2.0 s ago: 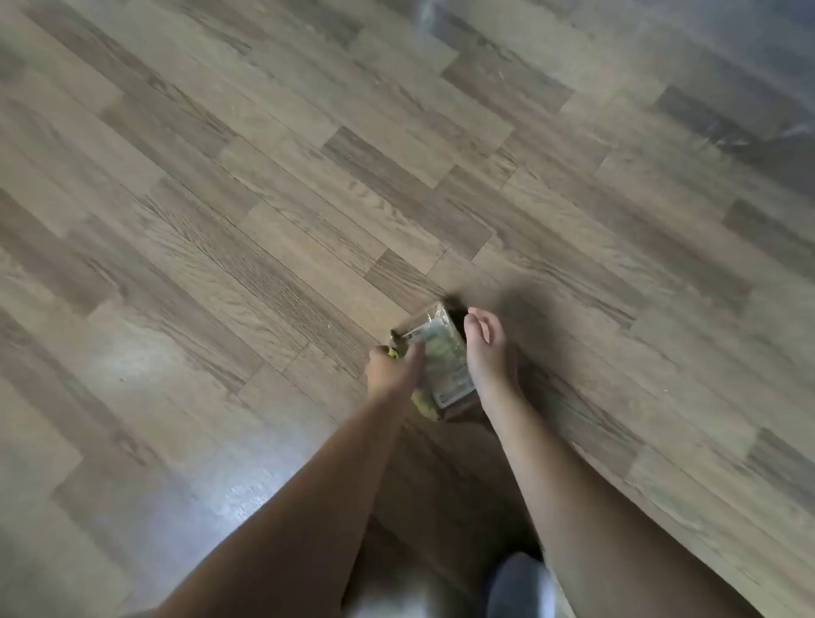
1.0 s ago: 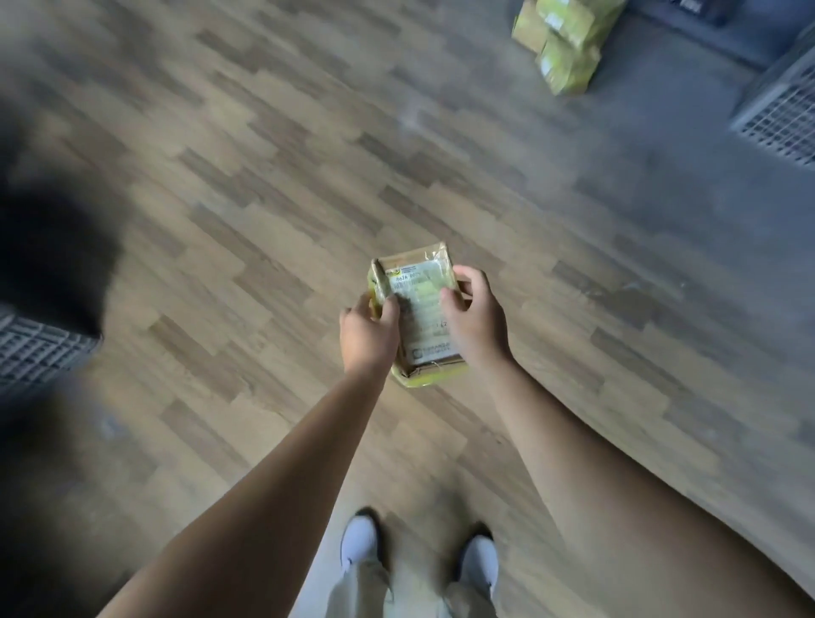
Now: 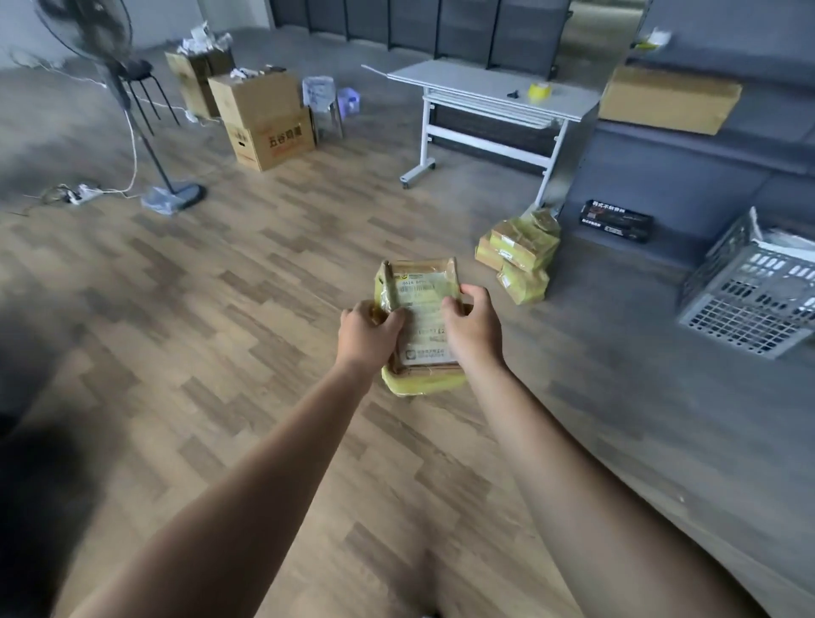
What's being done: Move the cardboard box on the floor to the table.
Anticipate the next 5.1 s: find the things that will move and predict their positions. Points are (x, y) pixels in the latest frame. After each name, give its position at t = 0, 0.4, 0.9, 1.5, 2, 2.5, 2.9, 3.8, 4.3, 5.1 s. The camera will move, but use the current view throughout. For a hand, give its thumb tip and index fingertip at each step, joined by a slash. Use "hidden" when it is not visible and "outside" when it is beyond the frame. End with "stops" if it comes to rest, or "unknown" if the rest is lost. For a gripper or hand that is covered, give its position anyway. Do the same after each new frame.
small yellow-taped box with label: (422, 325) (401, 220) (385, 132) (399, 82) (415, 66) (444, 72) (469, 94) (476, 226) stops
left hand: (401, 308)/(392, 319) (387, 207)/(384, 220) (376, 127)/(372, 138) (390, 79)/(388, 87) (410, 65)/(410, 69) (441, 71)/(440, 76) (467, 92)/(466, 93) (475, 225)/(474, 226) (491, 213)/(493, 213) (513, 215)/(516, 214)
right hand: (449, 294)/(458, 285) (422, 200)/(429, 198) (401, 117)/(408, 117) (413, 72)/(417, 73) (427, 60)/(435, 61) (457, 59)/(460, 68) (482, 88)/(484, 94) (478, 222)/(485, 225) (496, 211)/(502, 213) (504, 230)/(502, 235)

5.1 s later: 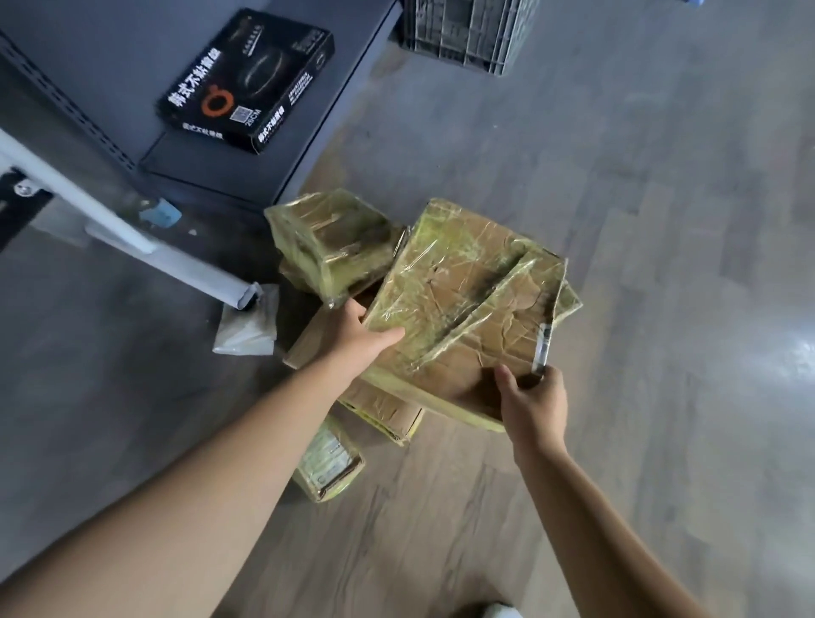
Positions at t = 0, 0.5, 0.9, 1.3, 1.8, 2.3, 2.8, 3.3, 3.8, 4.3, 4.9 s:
large crumpled tape-covered box: (461, 312) (520, 221) hidden hidden hidden hidden hidden hidden hidden hidden hidden
left hand: (401, 325)/(367, 310) (395, 260)/(300, 251) unknown
right hand: (501, 365)/(522, 372) (662, 240)/(686, 310) unknown

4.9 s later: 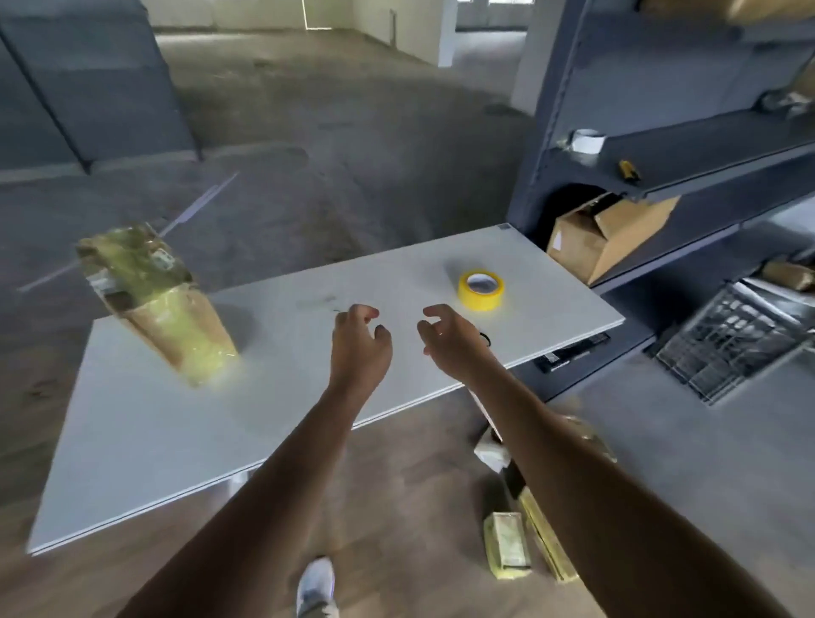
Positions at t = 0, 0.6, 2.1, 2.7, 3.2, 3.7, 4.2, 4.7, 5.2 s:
medium yellow-taped box: hidden hidden (569, 443) (577, 447) (556, 417) (419, 381) (338, 319) (277, 276) (243, 283)
left hand: (379, 325)/(375, 310) (583, 419)/(585, 411) (558, 456)/(556, 457) (595, 443)/(581, 443) (572, 421)/(565, 423) (420, 390)/(385, 393) (327, 319)/(313, 322) (267, 253)/(231, 264) (254, 264)/(252, 278)
right hand: (423, 322)/(422, 313) (629, 425)/(617, 421) (583, 448)/(584, 449) (610, 443)/(610, 456) (572, 403)/(578, 387) (426, 379)/(439, 339) (332, 312)/(352, 264) (294, 252)/(300, 248) (265, 265)/(276, 261)

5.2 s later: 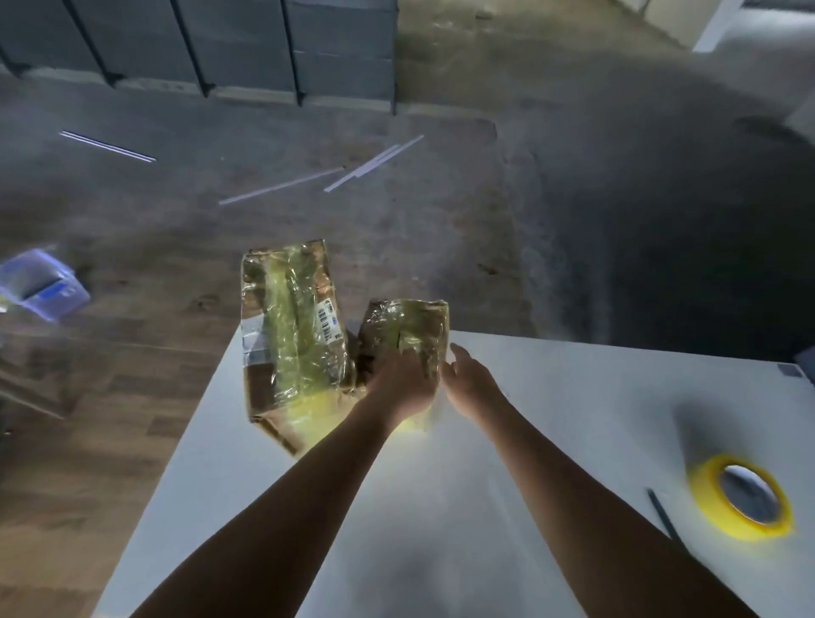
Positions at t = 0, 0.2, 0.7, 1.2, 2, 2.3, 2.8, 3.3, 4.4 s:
left hand: (431, 365)/(420, 374) (428, 365)/(418, 367) (574, 490)/(555, 448) outside outside outside outside outside outside
right hand: (442, 357)/(454, 344) (460, 365)/(467, 351) (602, 459)/(590, 434) outside outside outside outside outside outside

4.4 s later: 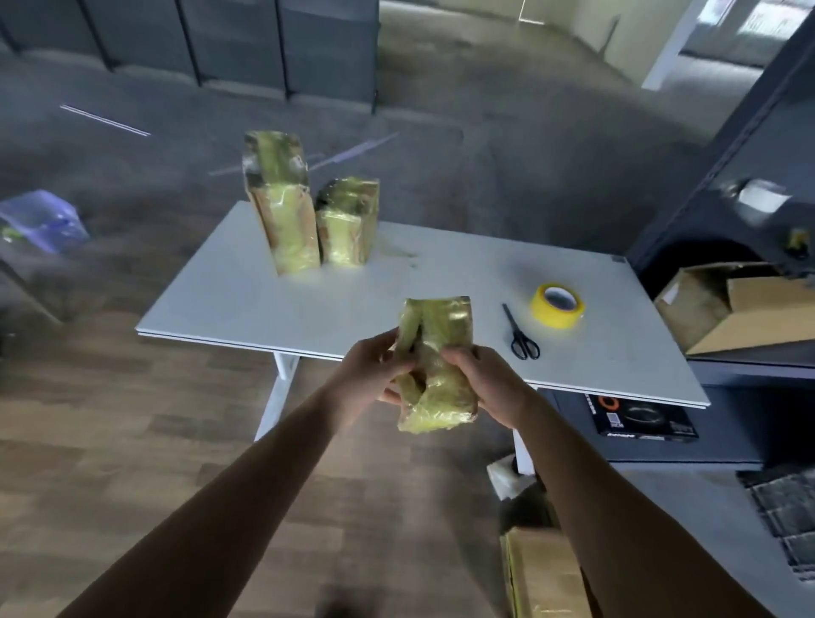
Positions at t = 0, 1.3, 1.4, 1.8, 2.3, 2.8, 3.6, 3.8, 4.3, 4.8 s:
small yellow-taped box with label: (436, 363) (416, 223) (409, 229) (406, 247) (405, 233) (401, 240) stops
left hand: (417, 361)/(427, 347) (421, 182)/(413, 211) (409, 191)/(406, 215) (394, 225)/(391, 220) (407, 209)/(404, 203) (469, 243)/(462, 232) (542, 423)/(540, 409) (575, 477)/(573, 462) (620, 590)/(627, 585) (539, 592)/(543, 591)
right hand: (439, 352)/(430, 366) (417, 193)/(432, 201) (415, 194)/(429, 202) (407, 213)/(418, 222) (421, 197)/(432, 201) (491, 234)/(492, 238) (570, 415)/(562, 411) (610, 476)/(602, 466) (650, 599)/(647, 597) (572, 596)/(580, 589)

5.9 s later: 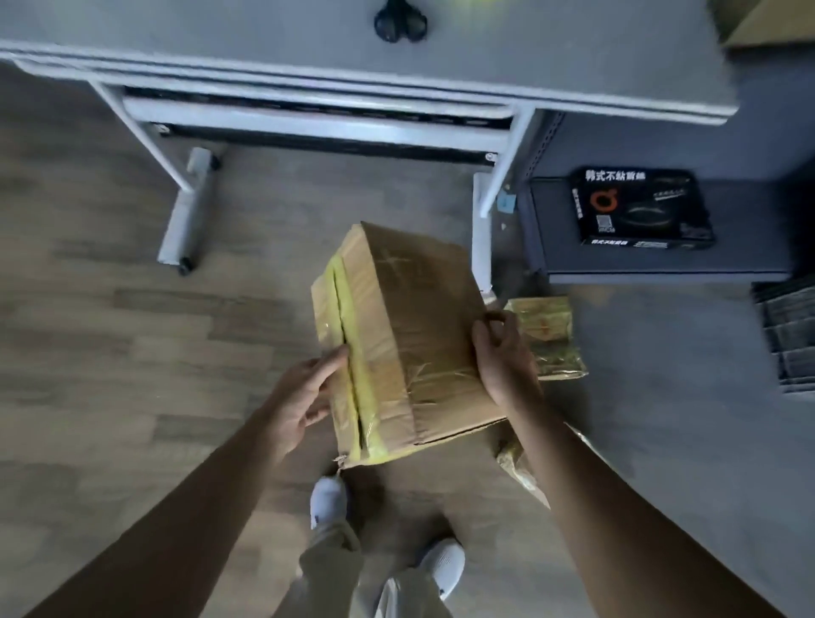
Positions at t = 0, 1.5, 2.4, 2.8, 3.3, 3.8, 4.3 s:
brown cardboard box with yellow tape strip: (405, 342) outside outside outside outside hidden hidden
left hand: (354, 346)/(348, 366) outside outside outside (549, 19)/(558, 27) (668, 391)/(675, 386) (562, 463)/(545, 450)
right hand: (478, 318)/(486, 313) outside outside outside (648, 44)/(620, 62) (699, 439)/(681, 426) (576, 489)/(580, 482)

